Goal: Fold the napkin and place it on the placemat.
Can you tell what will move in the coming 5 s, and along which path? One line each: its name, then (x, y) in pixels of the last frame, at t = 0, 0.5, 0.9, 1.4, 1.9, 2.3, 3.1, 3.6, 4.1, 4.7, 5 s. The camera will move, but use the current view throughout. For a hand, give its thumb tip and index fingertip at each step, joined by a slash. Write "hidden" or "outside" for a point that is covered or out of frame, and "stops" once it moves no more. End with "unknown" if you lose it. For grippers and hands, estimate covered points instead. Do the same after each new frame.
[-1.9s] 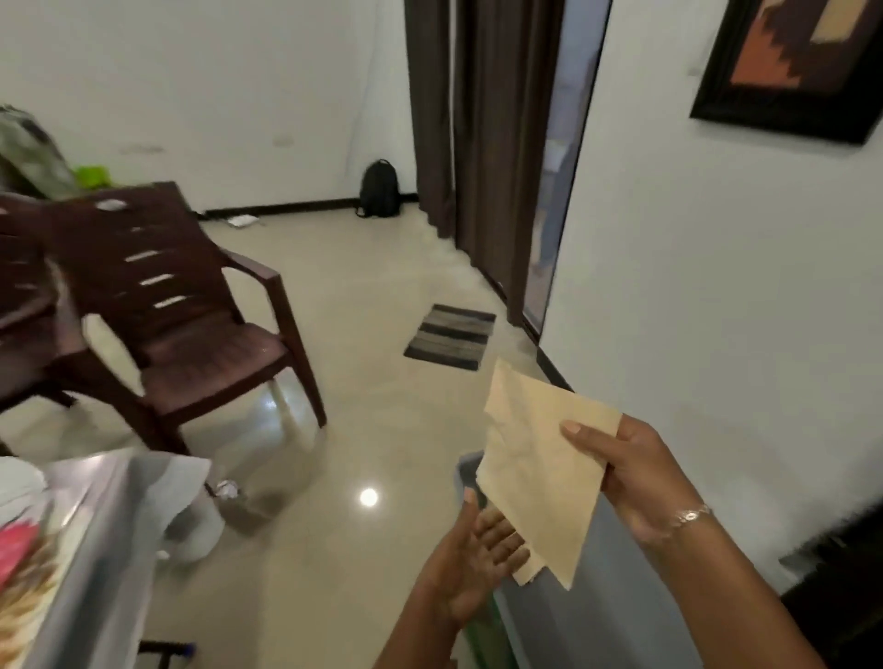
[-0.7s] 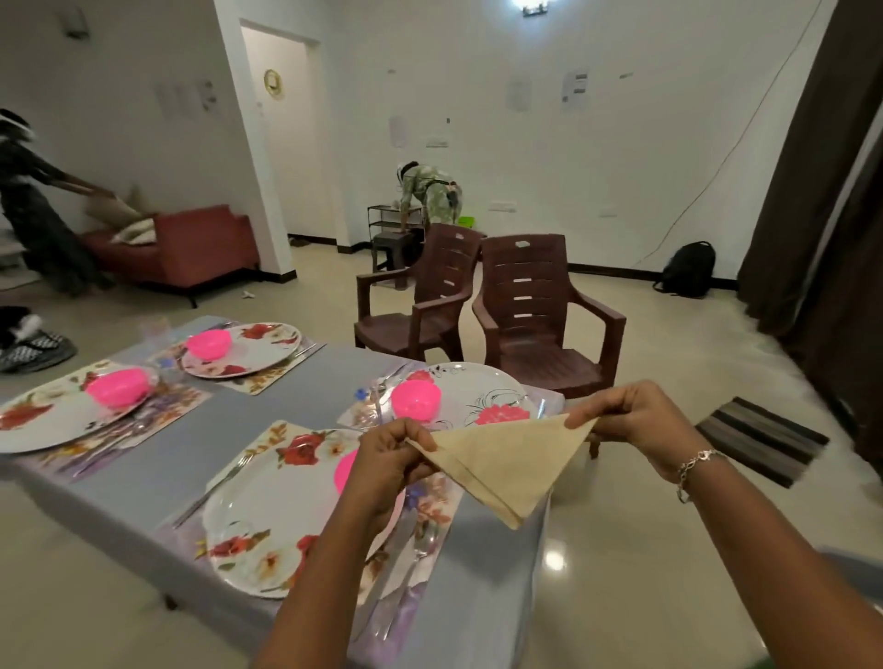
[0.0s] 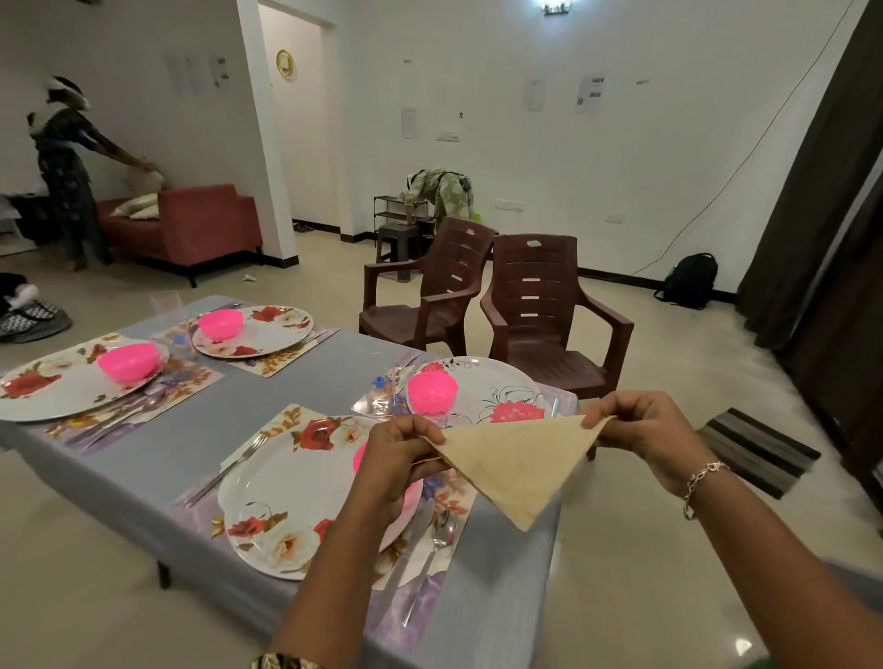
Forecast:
beige paper napkin: (519, 461) (504, 457) (468, 507) (472, 511) (471, 497) (484, 552) (473, 570) stops
left hand: (433, 443)/(444, 440) (438, 426)/(442, 406) (459, 430)/(489, 438) (464, 424)/(472, 378) (441, 522)/(441, 505) (447, 579)/(462, 567) (468, 646)/(459, 610) (577, 621)/(570, 605) (822, 607)/(814, 601) outside (882, 629)/(865, 617)
right hand: (591, 425)/(583, 425) (604, 436)/(570, 438) (502, 433)/(484, 424) (486, 489)/(459, 466) (486, 487)/(486, 477) (506, 550)/(507, 541) (472, 583)/(466, 527) (618, 596)/(622, 575) outside outside outside

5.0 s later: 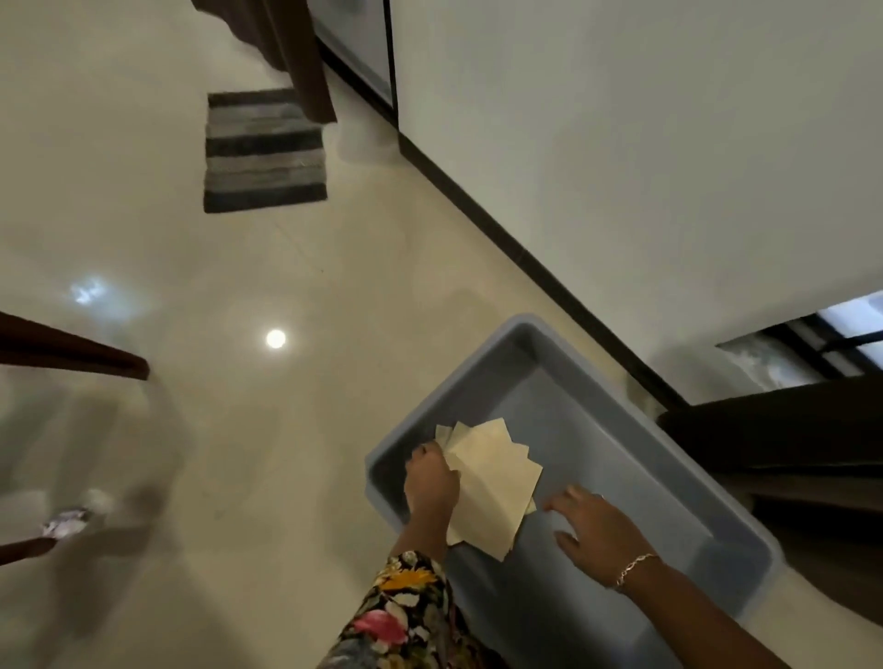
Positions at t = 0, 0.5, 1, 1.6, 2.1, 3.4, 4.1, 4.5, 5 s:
beige paper napkin: (493, 486) (490, 484) (535, 579) hidden hidden hidden hidden hidden hidden
left hand: (448, 461)/(432, 442) (454, 463)/(454, 459) (484, 565)/(504, 551) unknown
right hand: (544, 521)/(531, 492) (538, 506)/(529, 483) (605, 588)/(603, 571) unknown

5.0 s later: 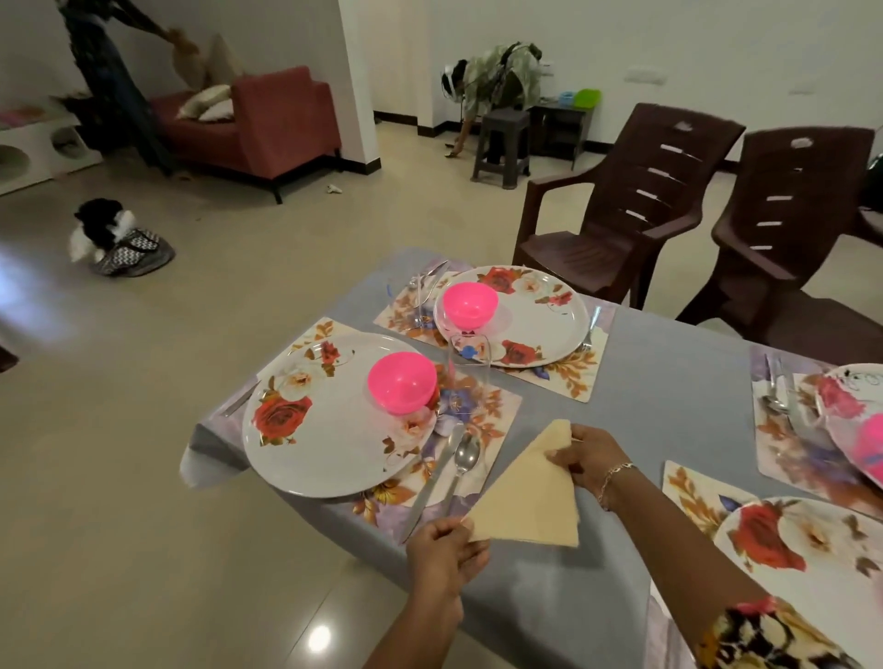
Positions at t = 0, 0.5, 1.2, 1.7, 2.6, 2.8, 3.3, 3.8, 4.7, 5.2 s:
beige paper napkin: (535, 497) (530, 491) (518, 491) (535, 491) hidden hidden hidden hidden hidden hidden
left hand: (470, 527)/(468, 526) (477, 531)/(479, 535) (476, 525)/(479, 534) (521, 532)/(517, 513) outside outside outside outside outside outside
right hand: (548, 459)/(544, 433) (529, 451)/(539, 442) (513, 497)/(511, 441) (579, 566)/(599, 540) outside outside unknown

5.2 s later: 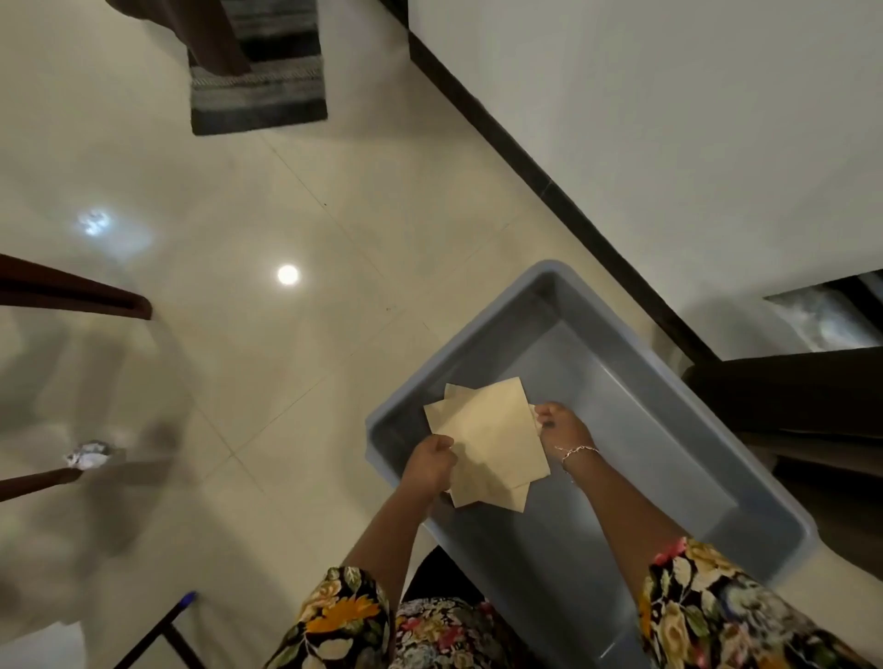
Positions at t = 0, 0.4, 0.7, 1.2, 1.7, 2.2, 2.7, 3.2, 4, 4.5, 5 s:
beige paper napkin: (494, 437) (488, 440) (493, 445) (491, 447) (483, 438) (520, 528) outside outside outside hidden hidden
left hand: (449, 456)/(454, 445) (447, 454)/(451, 441) (467, 484)/(464, 472) (466, 503)/(462, 475) (452, 480)/(456, 463) (459, 521)/(468, 527) outside outside unknown
right hand: (548, 431)/(537, 415) (514, 437)/(524, 429) (546, 458)/(541, 453) (570, 493)/(559, 489) (513, 463)/(520, 463) (582, 623)/(545, 536) outside outside unknown

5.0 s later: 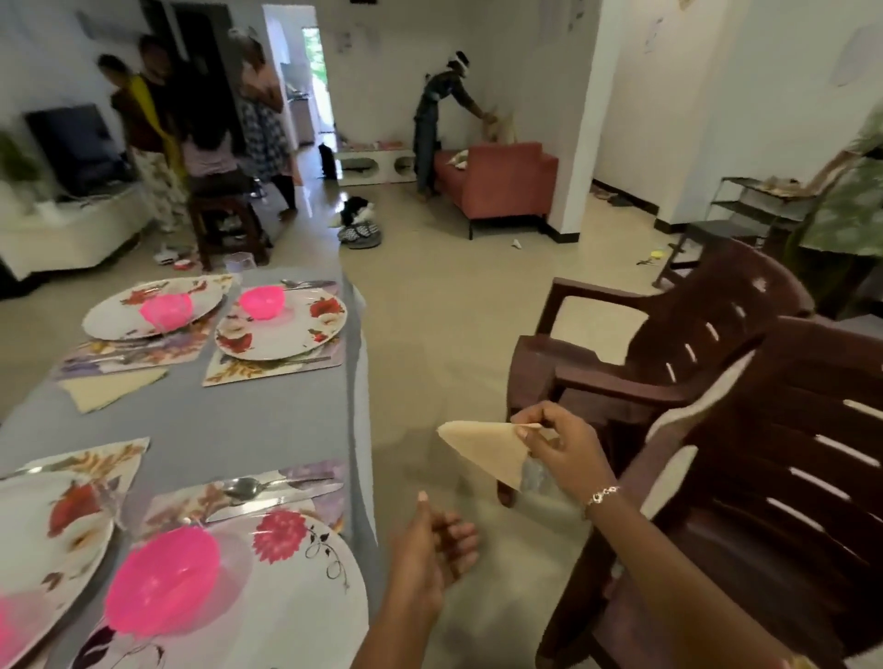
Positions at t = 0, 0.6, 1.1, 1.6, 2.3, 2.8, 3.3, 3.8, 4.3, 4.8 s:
beige paper napkin: (490, 447) (327, 411) (244, 376) (272, 374) (267, 380) (274, 388) (279, 380) (274, 359) (264, 384) (246, 409)
left hand: (425, 489)/(458, 518) (332, 437)/(333, 426) (228, 417)/(233, 385) (241, 391)/(245, 369) (232, 411)/(228, 387) (236, 404)/(231, 400) (230, 404)/(233, 401) (258, 407)/(261, 385) (247, 412)/(239, 398) (227, 441)/(202, 438)
right hand: (518, 427)/(515, 426) (380, 450)/(358, 460) (274, 362)/(276, 387) (227, 345)/(243, 380) (246, 390)/(223, 398) (229, 374)/(206, 381) (240, 385)/(238, 391) (211, 335)/(216, 345) (262, 365)/(267, 415) (251, 418)/(236, 419)

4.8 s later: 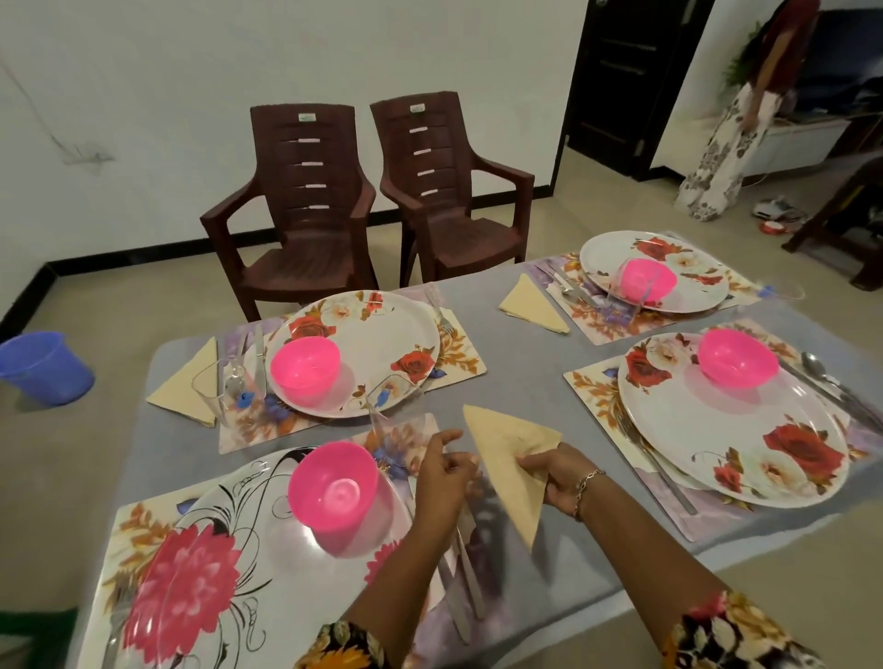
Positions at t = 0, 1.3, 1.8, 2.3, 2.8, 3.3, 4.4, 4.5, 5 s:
beige paper napkin: (512, 462) (494, 465) (496, 477) (489, 497) hidden hidden hidden hidden hidden
left hand: (469, 462)/(464, 435) (465, 478)/(475, 440) (452, 480)/(471, 439) (281, 564)/(289, 542) outside outside outside outside outside
right hand: (517, 466)/(513, 449) (499, 571)/(478, 508) (517, 597)/(506, 568) (398, 576)/(378, 565) outside outside outside outside outside

